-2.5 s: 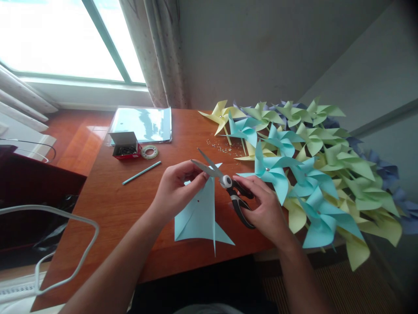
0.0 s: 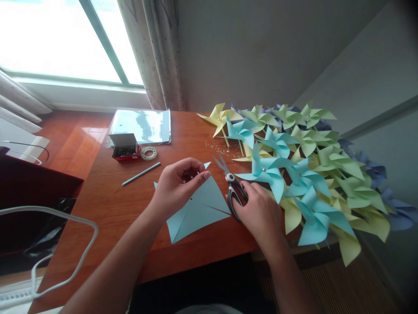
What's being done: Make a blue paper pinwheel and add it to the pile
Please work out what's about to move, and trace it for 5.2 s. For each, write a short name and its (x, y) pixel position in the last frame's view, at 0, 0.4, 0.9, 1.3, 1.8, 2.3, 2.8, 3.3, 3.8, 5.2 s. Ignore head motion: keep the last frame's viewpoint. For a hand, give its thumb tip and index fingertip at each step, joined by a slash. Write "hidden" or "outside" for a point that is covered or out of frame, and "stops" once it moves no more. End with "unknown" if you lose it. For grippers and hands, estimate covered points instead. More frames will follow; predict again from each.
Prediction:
light blue slit paper square: (195, 205) (194, 205) (194, 205) (194, 205) (197, 207) (198, 206) (197, 208) (192, 208) (210, 187) (195, 201)
black and white scissors: (233, 184) (232, 185) (231, 185) (230, 186) (224, 187) stops
left hand: (212, 174)/(205, 176) (213, 175)/(206, 177) (214, 176)/(205, 177) (214, 175)/(205, 177) (215, 178)/(209, 177) (213, 176)/(209, 177) (214, 176)/(209, 180) (211, 173)/(207, 180) (196, 161)/(193, 164) (207, 173)/(206, 179)
right hand: (234, 193)/(239, 184) (236, 195)/(238, 188) (233, 198)/(237, 186) (237, 197)/(239, 183) (218, 182)/(215, 180) (219, 184)/(216, 182) (216, 180)/(215, 181) (218, 176)/(219, 179) (246, 170)/(245, 172) (209, 166)/(207, 167)

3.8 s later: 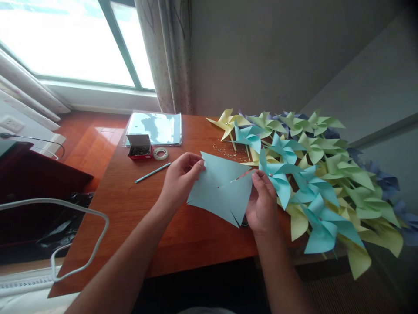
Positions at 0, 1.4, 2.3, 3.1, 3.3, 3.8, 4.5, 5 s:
light blue slit paper square: (219, 188) (205, 200) stops
left hand: (207, 162)/(204, 165) (216, 174)/(216, 180) (216, 174)/(215, 179) (217, 170)/(215, 174) (217, 168)/(215, 174) (218, 172)/(215, 177) stops
right hand: (254, 173)/(253, 175) (219, 167)/(217, 169) (219, 170)/(217, 165) (218, 172)/(213, 173) (218, 174)/(211, 174) (219, 171)/(218, 169) stops

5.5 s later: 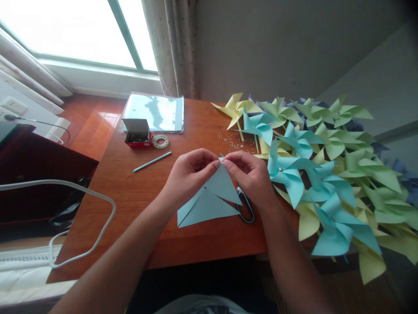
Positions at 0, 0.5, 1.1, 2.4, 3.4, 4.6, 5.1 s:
left hand: (226, 166)/(221, 167) (225, 168)/(222, 167) (223, 165)/(221, 167) (220, 166)/(220, 167) (218, 162)/(215, 164) (213, 159)/(212, 160) (215, 157)/(213, 159)
right hand: (224, 163)/(223, 164) (224, 163)/(222, 164) (223, 164)/(223, 164) (223, 165)/(223, 165) (222, 164)/(216, 162) (219, 167)/(213, 160) (220, 167)/(211, 158)

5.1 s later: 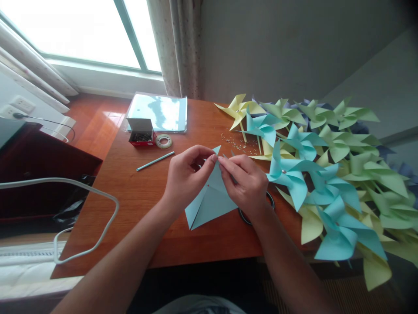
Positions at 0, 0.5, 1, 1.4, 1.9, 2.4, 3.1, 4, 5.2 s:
light blue slit paper square: (209, 191) (211, 193) (213, 194) (212, 193) (212, 194) (211, 194) (210, 195) (210, 197) (213, 201)
black and white scissors: (245, 187) (245, 187) (245, 187) (245, 187) (245, 187) (245, 187) (245, 185) (255, 184) (249, 188)
left hand: (219, 158)/(216, 160) (220, 160)/(219, 163) (226, 166)/(224, 167) (228, 167)/(224, 167) (227, 167)/(224, 167) (226, 167)/(224, 167) (225, 166)/(223, 168) (229, 169)/(226, 171) (230, 177)/(233, 173)
right hand: (223, 168)/(214, 159) (231, 160)/(226, 159) (228, 163)/(227, 164) (227, 163)/(228, 166) (229, 163)/(228, 163) (229, 163)/(228, 166) (251, 203)/(257, 187) (246, 205)/(255, 178) (252, 198)/(252, 179)

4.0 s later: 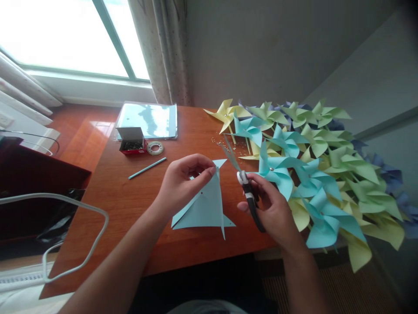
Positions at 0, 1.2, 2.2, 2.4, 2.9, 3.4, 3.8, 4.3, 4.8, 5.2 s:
right hand: (237, 204)/(244, 178) (242, 196)/(241, 178) (237, 197)/(240, 179) (238, 196)/(240, 177) (243, 197)/(243, 179) (245, 197)/(245, 180) (243, 192)/(244, 182) (215, 171)/(216, 172) (215, 174)/(216, 176) (217, 172)/(218, 174)

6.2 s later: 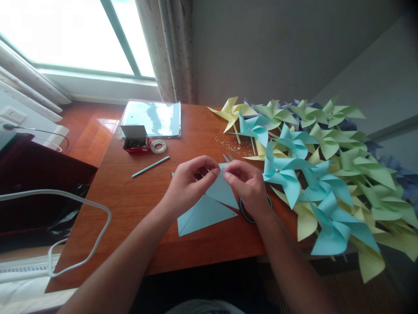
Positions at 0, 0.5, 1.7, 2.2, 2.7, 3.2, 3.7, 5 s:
light blue slit paper square: (206, 197) (219, 169) (206, 179) (203, 202) stops
left hand: (221, 172)/(219, 175) (202, 152)/(203, 152) (201, 154)/(197, 157) (217, 172)/(216, 175) (220, 174)/(222, 176) (220, 171)/(221, 173) (220, 176)/(221, 178) (219, 170)/(219, 174)
right hand: (224, 174)/(225, 176) (249, 162)/(253, 162) (247, 156)/(244, 165) (225, 166)/(225, 165) (224, 168)/(222, 169) (224, 171)/(219, 171) (226, 170)/(225, 173) (223, 172)/(220, 172)

